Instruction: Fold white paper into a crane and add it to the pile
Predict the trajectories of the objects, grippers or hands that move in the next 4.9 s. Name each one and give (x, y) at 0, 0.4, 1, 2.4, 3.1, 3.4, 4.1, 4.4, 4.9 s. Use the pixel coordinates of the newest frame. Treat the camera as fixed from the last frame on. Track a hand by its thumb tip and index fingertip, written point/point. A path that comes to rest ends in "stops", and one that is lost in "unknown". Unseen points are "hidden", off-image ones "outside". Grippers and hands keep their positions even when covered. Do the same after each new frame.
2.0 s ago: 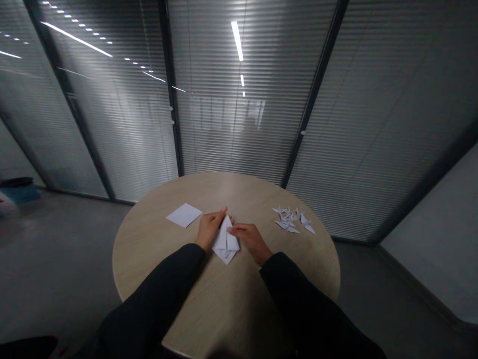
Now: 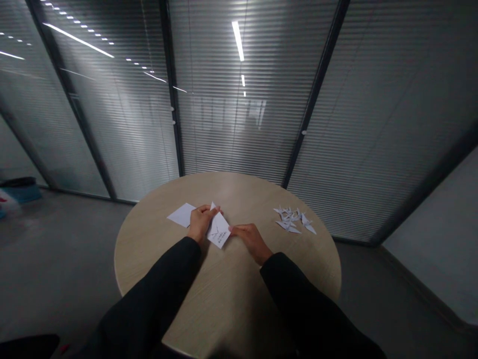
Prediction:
white origami paper with printed text: (219, 229) (206, 219) (230, 226) (234, 237) (236, 243) (231, 229) (229, 221) (233, 215) (232, 214)
left hand: (221, 207)/(218, 212) (207, 201)/(205, 206) (232, 213)/(231, 224) (241, 230)/(236, 236) (242, 236)/(236, 242) (235, 223)/(232, 229) (231, 214)/(230, 221) (232, 218)/(224, 202) (227, 220)/(227, 205)
right hand: (229, 228)/(225, 234) (232, 224)/(229, 230) (234, 221)/(232, 227) (242, 217)/(240, 218) (244, 217)/(241, 220) (238, 218)/(235, 217) (234, 224)/(232, 226) (240, 219)/(238, 217) (234, 226)/(239, 204)

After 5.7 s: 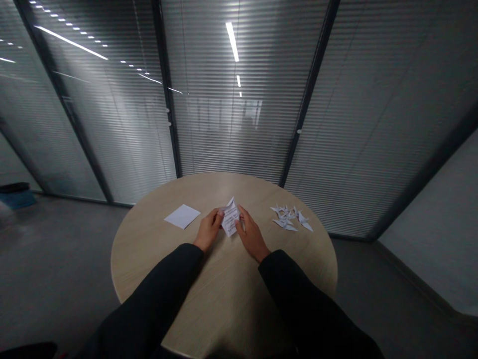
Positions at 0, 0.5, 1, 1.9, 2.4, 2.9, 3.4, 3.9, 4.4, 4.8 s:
white origami paper with printed text: (231, 217) (232, 219) (231, 222) (231, 238) (227, 238) (232, 229) (232, 230) (232, 231) (232, 223) (233, 238)
left hand: (224, 212)/(227, 213) (224, 212)/(223, 215) (223, 212)/(224, 215) (233, 225)/(230, 225) (228, 219)/(227, 223) (224, 215)/(230, 216) (229, 217)/(234, 221) (230, 219)/(234, 223) (229, 219)/(229, 216) (232, 228)/(229, 222)
right hand: (237, 222)/(237, 205) (245, 222)/(239, 208) (240, 217)/(242, 214) (236, 223)/(234, 222) (233, 226)/(228, 222) (239, 219)/(237, 216) (239, 219)/(237, 217) (236, 221)/(235, 220) (241, 219)/(241, 213) (236, 223)/(231, 218)

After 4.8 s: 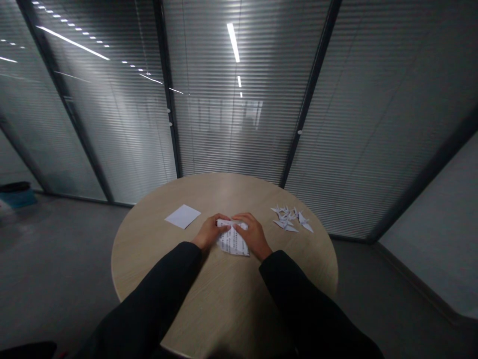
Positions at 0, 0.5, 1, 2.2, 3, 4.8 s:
left hand: (232, 228)/(229, 222) (229, 221)/(225, 224) (228, 215)/(226, 225) (231, 218)/(238, 221) (236, 229)/(230, 232) (232, 221)/(229, 222)
right hand: (236, 223)/(231, 218) (234, 225)/(230, 223) (233, 225)/(228, 224) (234, 223)/(240, 210) (236, 223)/(232, 215) (236, 221)/(235, 224)

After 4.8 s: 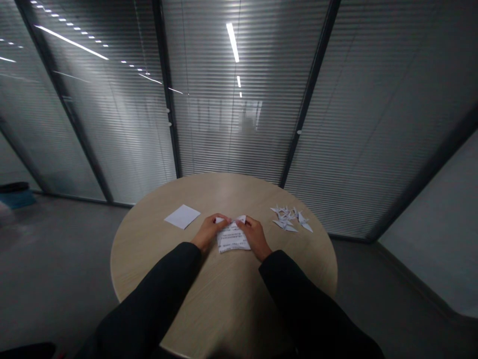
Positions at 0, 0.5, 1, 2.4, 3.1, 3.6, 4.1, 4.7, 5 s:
white origami paper with printed text: (232, 236) (233, 239) (230, 239) (231, 246) (228, 234) (233, 228) (233, 233) (231, 236) (231, 239)
left hand: (232, 221)/(229, 222) (229, 218)/(229, 226) (229, 227)/(228, 225) (232, 222)/(230, 225) (218, 211)/(218, 216) (219, 211)/(217, 215) (232, 225)/(232, 228) (229, 224)/(226, 228) (231, 224)/(227, 229)

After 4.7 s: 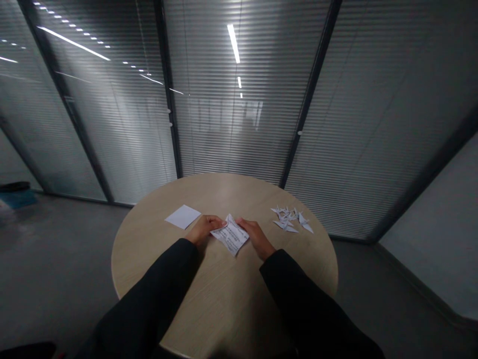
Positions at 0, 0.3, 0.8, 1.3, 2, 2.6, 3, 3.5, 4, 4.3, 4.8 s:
white origami paper with printed text: (231, 235) (231, 238) (231, 241) (231, 239) (230, 249) (223, 228) (231, 233) (231, 235) (228, 233) (227, 233) (229, 238)
left hand: (229, 224)/(226, 228) (230, 224)/(227, 229) (232, 222)/(230, 224) (230, 220)/(229, 223) (231, 219)/(227, 229) (213, 205)/(213, 214) (221, 210)/(226, 218) (231, 223)/(228, 222) (232, 222)/(227, 220) (230, 221)/(226, 221) (233, 219)/(230, 220)
right hand: (236, 220)/(233, 231) (233, 226)/(231, 229) (231, 228)/(231, 231) (230, 227)/(229, 231) (227, 231)/(229, 234) (227, 232)/(227, 216) (233, 222)/(233, 223) (236, 219)/(238, 223) (233, 223)/(230, 224) (230, 225)/(228, 226) (230, 227)/(230, 230)

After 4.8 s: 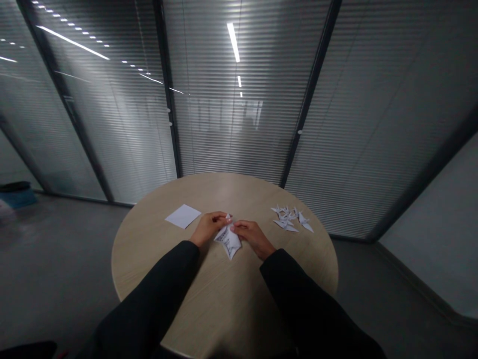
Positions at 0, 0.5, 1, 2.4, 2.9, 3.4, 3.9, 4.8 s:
white origami paper with printed text: (229, 238) (223, 226) (231, 233) (231, 238) (232, 246) (229, 238) (230, 240) (239, 216)
left hand: (233, 219)/(231, 220) (220, 208)/(216, 214) (230, 220)/(226, 221) (229, 227)/(231, 229) (233, 234)/(230, 236) (230, 225)/(226, 229) (232, 225)/(228, 228) (234, 224)/(232, 219)
right hand: (230, 227)/(230, 229) (227, 235)/(224, 220) (237, 227)/(229, 221) (231, 227)/(235, 233) (231, 228)/(236, 236) (235, 225)/(232, 228) (233, 227)/(231, 228) (245, 214)/(251, 215)

